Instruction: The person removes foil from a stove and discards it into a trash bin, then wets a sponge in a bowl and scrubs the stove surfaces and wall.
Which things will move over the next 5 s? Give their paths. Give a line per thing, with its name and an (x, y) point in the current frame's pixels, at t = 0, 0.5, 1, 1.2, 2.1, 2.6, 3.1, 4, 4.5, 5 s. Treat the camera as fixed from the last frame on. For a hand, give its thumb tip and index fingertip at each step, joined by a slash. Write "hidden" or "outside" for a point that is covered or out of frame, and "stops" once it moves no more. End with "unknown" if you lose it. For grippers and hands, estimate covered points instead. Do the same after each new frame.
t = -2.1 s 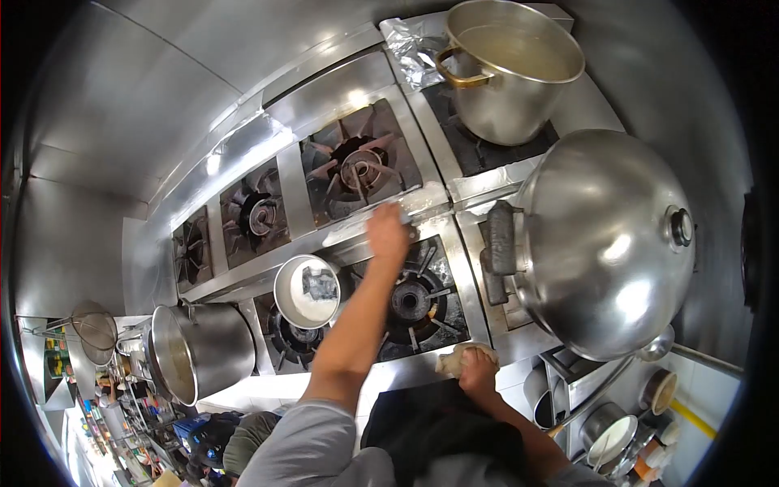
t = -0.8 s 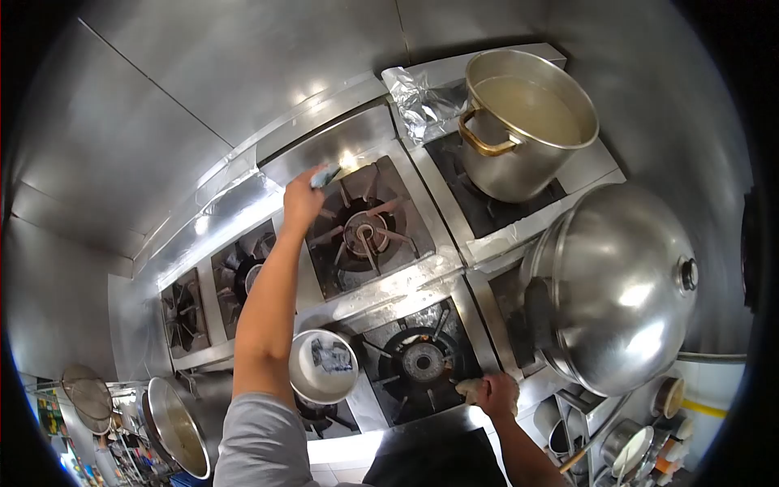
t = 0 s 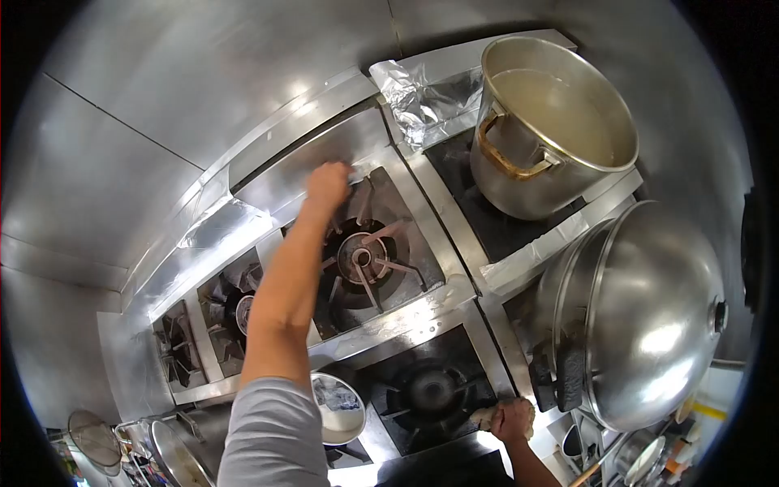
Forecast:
green scouring sponge: (346, 173) (365, 165) (385, 156) (393, 160) (431, 180) (442, 239) (392, 224) (310, 200) (348, 175) (300, 409)
left hand: (340, 184)/(344, 176) (325, 193)/(333, 183) (378, 168)/(386, 158) (420, 186)/(420, 185) (447, 207)/(444, 204) (467, 251)/(464, 244) (427, 184)/(424, 185) (308, 206)/(322, 191) (335, 189)/(346, 173) (302, 427)/(289, 408)

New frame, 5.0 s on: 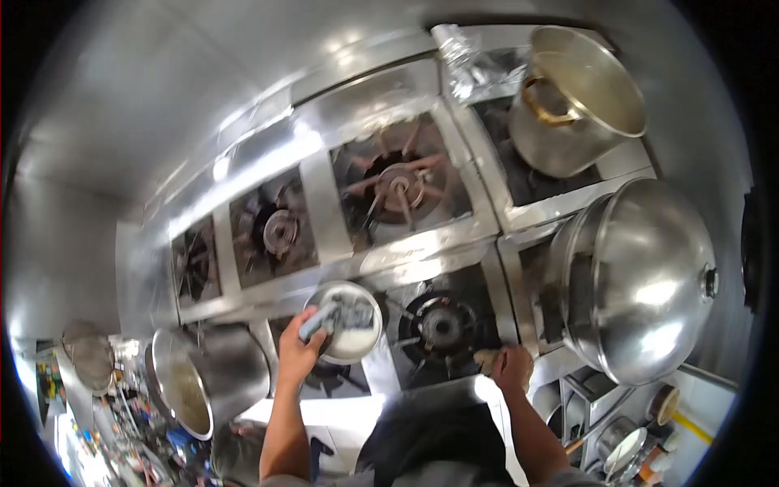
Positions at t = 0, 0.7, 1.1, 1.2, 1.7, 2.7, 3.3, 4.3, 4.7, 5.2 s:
green scouring sponge: (315, 323) (333, 331) (338, 326) (340, 326) (338, 335) stops
gray metal scrubbing pad: (353, 315) (353, 315) (353, 315) (354, 316) (375, 315) (355, 130) (349, 133) (350, 134) (360, 126) (363, 129)
left hand: (321, 331)/(312, 310) (329, 345)/(316, 328) (333, 341)/(331, 333) (336, 336)/(335, 331) (377, 322)/(379, 309) (356, 132)/(355, 124) (355, 132)/(357, 125) (354, 128)/(358, 122) (362, 125)/(365, 117) (364, 126)/(367, 121)
right hand: (501, 357)/(504, 355) (345, 346)/(350, 335) (352, 338)/(358, 320) (350, 347)/(354, 328) (381, 331)/(387, 331) (495, 368)/(501, 369) stops

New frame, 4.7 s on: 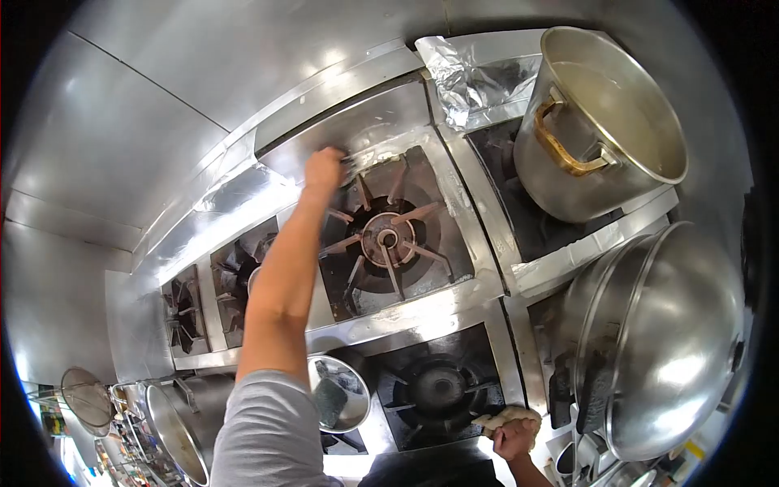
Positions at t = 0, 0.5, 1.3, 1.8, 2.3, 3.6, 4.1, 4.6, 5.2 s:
gray metal scrubbing pad: (344, 163) (347, 167) (356, 152) (375, 148) (358, 155) (394, 129) (354, 138) (315, 177) (322, 169)
left hand: (341, 167)/(344, 157) (343, 169)/(347, 162) (349, 159)/(353, 152) (368, 161)/(371, 149) (356, 159)/(362, 150) (394, 147)/(395, 140) (353, 149)/(357, 143) (310, 183)/(316, 180) (325, 173)/(325, 174)

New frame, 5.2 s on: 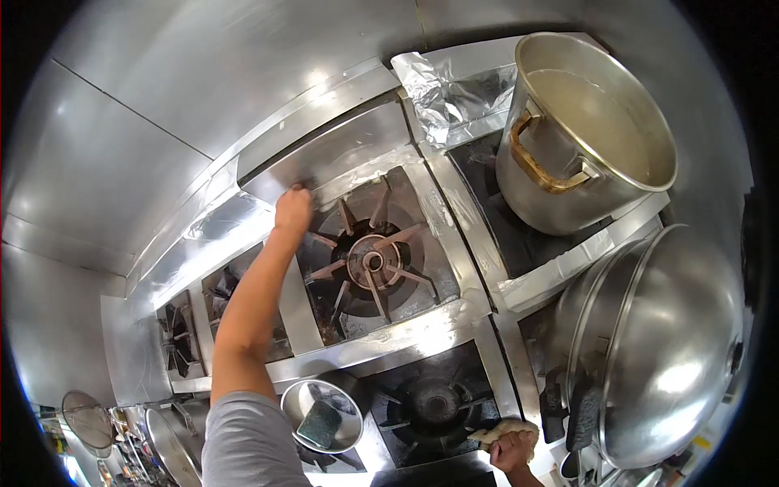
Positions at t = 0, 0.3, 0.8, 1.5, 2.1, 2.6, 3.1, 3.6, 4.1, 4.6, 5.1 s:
gray metal scrubbing pad: (306, 194) (297, 202) (336, 183) (332, 180) (326, 184) (346, 172) (345, 173) (373, 162) (338, 180) (349, 173) (357, 171)
left hand: (309, 198)/(309, 198) (300, 206)/(305, 203) (335, 183)/(335, 186) (329, 181)/(328, 185) (317, 193)/(319, 191) (348, 175)/(349, 175) (345, 179)/(345, 178) (359, 171)/(358, 172) (336, 184)/(336, 183) (347, 178)/(346, 180) (346, 180)/(344, 178)

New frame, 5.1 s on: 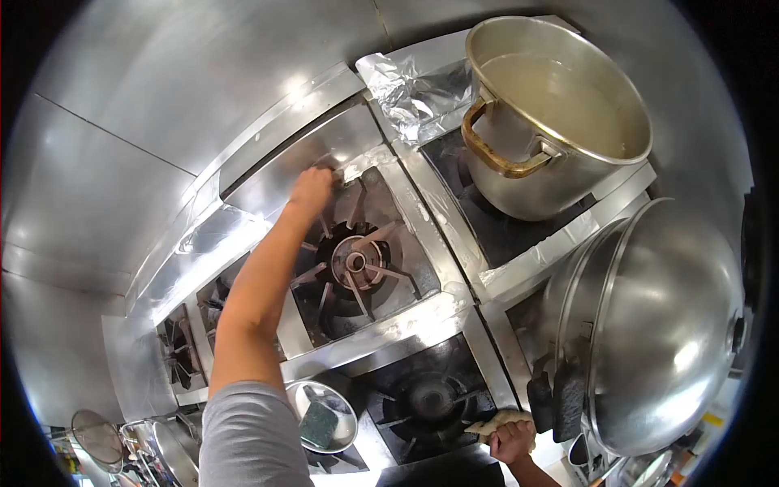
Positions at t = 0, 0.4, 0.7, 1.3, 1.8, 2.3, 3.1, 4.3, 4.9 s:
green scouring sponge: (318, 425) (318, 425) (318, 425) (318, 425) (318, 425) (318, 425) hidden (310, 406) (280, 246)
gray metal scrubbing pad: (333, 175) (328, 180) (329, 177) (352, 158) (358, 154) (297, 182) hidden hidden (329, 404)
beige cloth rag: (503, 420) (502, 420) (503, 420) (502, 421) (498, 421) (503, 421) (487, 412) hidden (501, 424)
left hand: (323, 185)/(322, 183) (325, 185)/(324, 186) (323, 184)/(323, 184) (345, 161)/(346, 161) (357, 158)/(355, 158) (291, 195)/(300, 187) (327, 406)/(327, 403) (325, 421)/(310, 405) (281, 254)/(272, 229)
right hand: (495, 435)/(500, 435) (494, 436)/(500, 436) (496, 434)/(500, 434) (492, 437)/(498, 435) (491, 439)/(496, 437) (495, 437)/(500, 436) (499, 418)/(501, 409) (483, 416)/(486, 411) (496, 445)/(495, 445)

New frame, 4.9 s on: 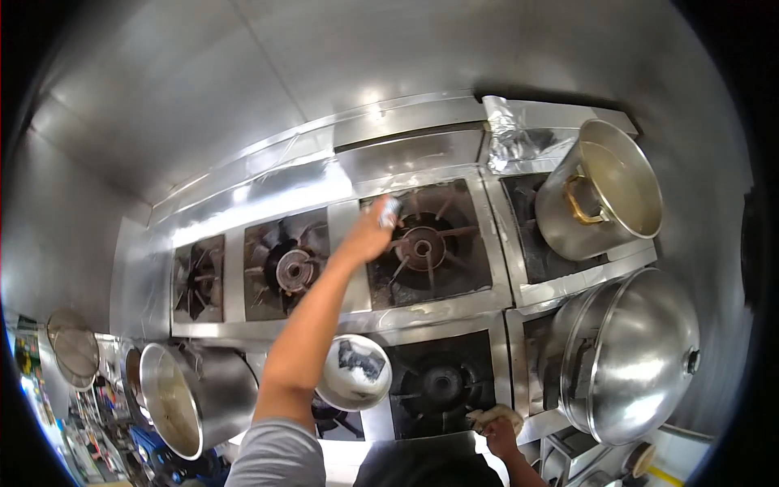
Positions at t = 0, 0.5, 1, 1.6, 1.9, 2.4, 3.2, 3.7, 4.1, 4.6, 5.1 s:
green scouring sponge: (389, 212) (446, 159) (451, 162) (472, 166) (430, 156) (486, 183) (503, 220) (480, 187) (506, 279) (379, 183) (468, 177)
left hand: (390, 218)/(384, 196) (452, 171)/(444, 165) (460, 174)/(454, 169) (469, 169)/(471, 165) (435, 179)/(439, 176) (486, 185)/(483, 185) (505, 227)/(502, 220) (495, 204)/(492, 206) (509, 289)/(507, 287) (384, 186)/(382, 183) (457, 186)/(470, 172)

